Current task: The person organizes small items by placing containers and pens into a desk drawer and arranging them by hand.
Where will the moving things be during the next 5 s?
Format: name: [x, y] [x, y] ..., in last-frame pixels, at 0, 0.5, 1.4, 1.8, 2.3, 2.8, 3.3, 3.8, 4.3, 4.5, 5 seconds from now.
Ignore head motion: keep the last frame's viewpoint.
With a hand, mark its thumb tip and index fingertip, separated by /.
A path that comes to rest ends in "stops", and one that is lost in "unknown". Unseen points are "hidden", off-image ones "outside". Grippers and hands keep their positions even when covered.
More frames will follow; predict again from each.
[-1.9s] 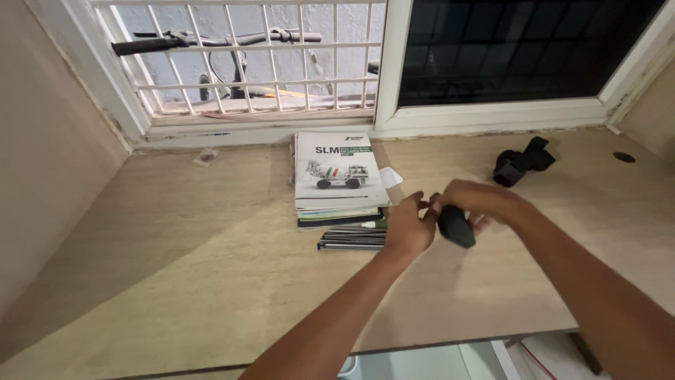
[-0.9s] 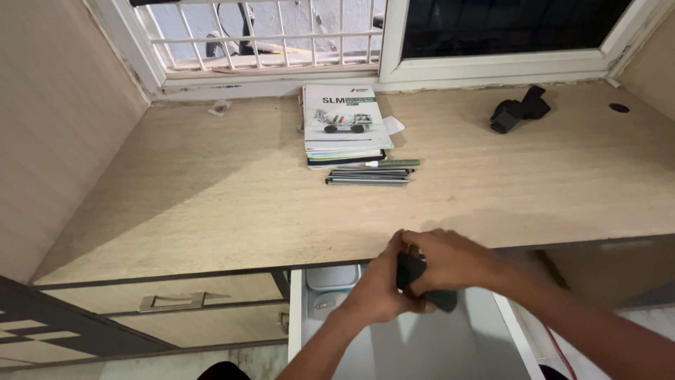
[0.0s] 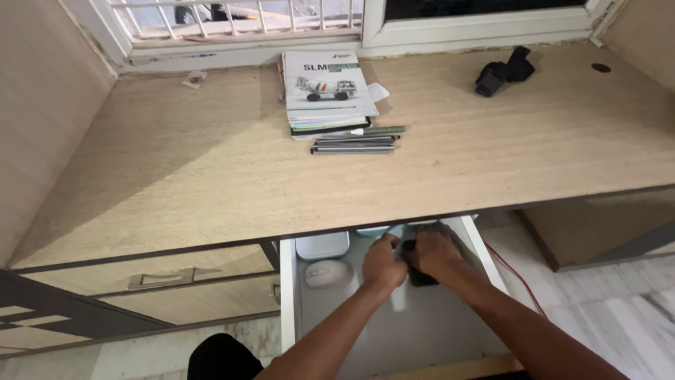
black rectangular case: [420, 264] [418, 263] [422, 246] stops
left hand: [400, 263]/[396, 241] [421, 278]/[399, 241] [380, 281]/[378, 249] [347, 279]/[355, 269] [342, 280]/[346, 278] [373, 213]/[377, 212] [322, 155]/[313, 140] [316, 147]/[307, 135] [313, 141]/[305, 134] [318, 135]/[316, 127] [337, 138]/[339, 123]
right hand: [401, 251]/[420, 240] [416, 250]/[424, 237] [406, 257]/[426, 240] [379, 277]/[388, 263] [358, 287]/[361, 268] [408, 208]/[402, 206] [405, 144]/[404, 139] [385, 147]/[387, 138] [396, 124]/[385, 114] [393, 125]/[383, 116] [399, 124]/[385, 119]

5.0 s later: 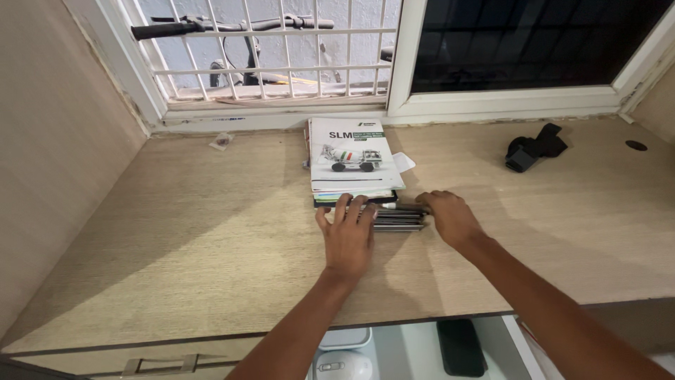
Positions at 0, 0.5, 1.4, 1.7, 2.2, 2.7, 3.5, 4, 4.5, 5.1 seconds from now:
green pen with white cap: [409, 206] [454, 215] [451, 321] [438, 376] [448, 378] [428, 363] [409, 331] stops
left hand: [370, 224]/[373, 208] [380, 227]/[379, 215] [445, 340]/[432, 311] outside/[439, 377] outside [415, 374]/[399, 346] [395, 360]/[397, 357] [397, 352]/[399, 351] [420, 377]/[416, 366] [352, 247]/[347, 231]
right hand: [436, 208]/[419, 200] [480, 226]/[466, 216] [474, 372]/[472, 350] outside outside outside/[449, 374] [435, 355]/[429, 347] [424, 354]/[419, 344] [443, 377]/[435, 364] [423, 250]/[419, 241]

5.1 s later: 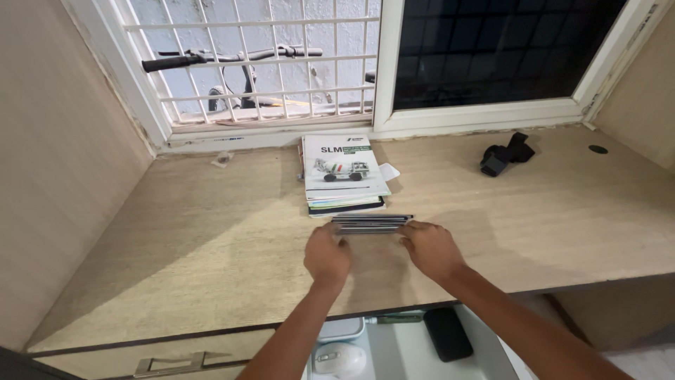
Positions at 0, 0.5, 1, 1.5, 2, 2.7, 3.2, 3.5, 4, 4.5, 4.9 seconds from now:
black and silver striped pencil: [371, 231] [371, 231] [370, 232] [374, 236] [381, 242] [396, 259] [406, 302] [428, 357] [416, 367] outside outside
left hand: [343, 241]/[338, 227] [328, 238]/[328, 227] [329, 238]/[334, 231] [340, 237]/[335, 233] [349, 232]/[345, 231] [369, 242]/[369, 245] [396, 275]/[395, 288] [408, 308]/[405, 319] [398, 347]/[396, 348] outside outside
right hand: [405, 240]/[401, 233] [406, 233]/[408, 230] [407, 233]/[407, 234] [409, 239]/[413, 228] [413, 251]/[415, 238] [430, 274]/[430, 271] [420, 320]/[422, 315] [419, 355]/[430, 352] [418, 378]/[418, 368] outside outside

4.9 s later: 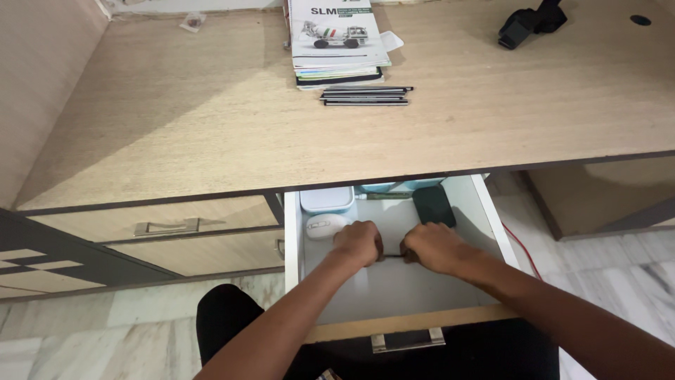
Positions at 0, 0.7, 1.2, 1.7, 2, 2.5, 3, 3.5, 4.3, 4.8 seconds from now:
black and silver striped pencil: [401, 255] [418, 294] [423, 307] hidden hidden hidden hidden hidden [426, 315] [426, 315]
black and silver striped pencil: [366, 103] [366, 103] [366, 103] [366, 103] [366, 103] [366, 103] [373, 109] [376, 118] [399, 188] [408, 275]
left hand: [374, 258]/[380, 256] [383, 286]/[374, 274] [384, 282]/[381, 272] [374, 160]/[382, 152] [329, 110]/[320, 99] [323, 108]/[322, 91] [337, 106]/[335, 99] [346, 118]/[347, 116] [370, 194]/[371, 188] [378, 285]/[375, 279]
right hand: [412, 257]/[408, 256] [418, 299]/[415, 293] [420, 310]/[416, 308] [420, 191]/[414, 193] [424, 113]/[422, 104] [397, 107]/[399, 96] [396, 97]/[402, 87] [407, 111]/[405, 109] [448, 185]/[434, 176] [438, 272]/[440, 273]

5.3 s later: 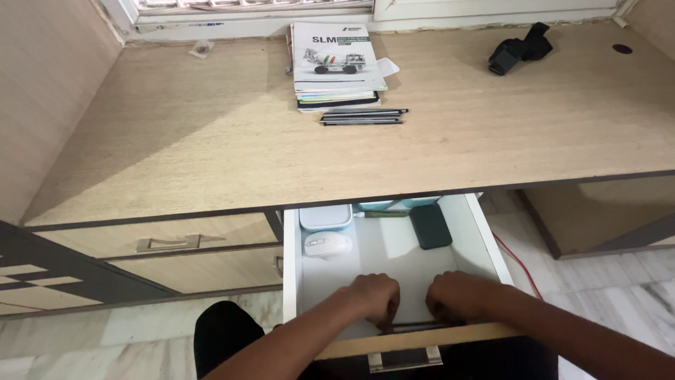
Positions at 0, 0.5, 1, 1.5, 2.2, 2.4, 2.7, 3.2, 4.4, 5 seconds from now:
black and silver striped pencil: [362, 123] [362, 123] [362, 123] [362, 123] [361, 120] [366, 125] [377, 139] [399, 216] [417, 312] [418, 318]
left hand: [383, 333]/[384, 322] [394, 317]/[397, 314] [330, 137]/[331, 134] [323, 130]/[317, 109] [326, 129]/[322, 107] [326, 126]/[322, 111] [333, 135]/[335, 132] [356, 219]/[356, 222] [382, 318]/[381, 313] [372, 321]/[380, 323]
right hand: [449, 316]/[443, 318] [431, 314]/[430, 312] [431, 146]/[429, 149] [409, 122]/[413, 109] [398, 122]/[401, 108] [401, 122]/[406, 109] [409, 139]/[412, 130] [436, 214]/[429, 202] [448, 303]/[450, 305] [444, 307]/[444, 310]

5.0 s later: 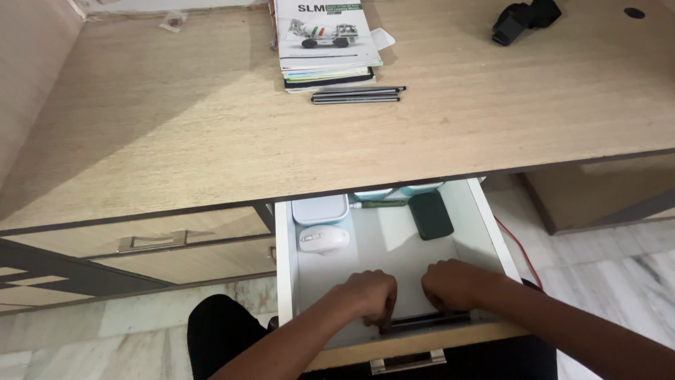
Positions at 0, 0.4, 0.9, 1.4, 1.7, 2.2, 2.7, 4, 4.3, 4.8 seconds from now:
black and silver striped pencil: [355, 101] [355, 101] [355, 101] [355, 101] [355, 101] [354, 98] [350, 102] [365, 137] [369, 148] [386, 168]
left hand: [372, 324]/[380, 325] [389, 320]/[370, 312] [312, 119]/[301, 104] [311, 114]/[303, 88] [313, 108]/[309, 84] [313, 110]/[311, 83] [307, 105]/[301, 89] [324, 137]/[321, 154] [325, 159]/[327, 154] [336, 169]/[340, 165]
right hand: [447, 306]/[447, 309] [458, 300]/[454, 297] [412, 105]/[413, 99] [400, 104]/[403, 92] [395, 98]/[397, 86] [394, 99]/[398, 88] [391, 102]/[400, 83] [415, 115]/[414, 143] [417, 140]/[415, 145] [442, 168]/[438, 161]

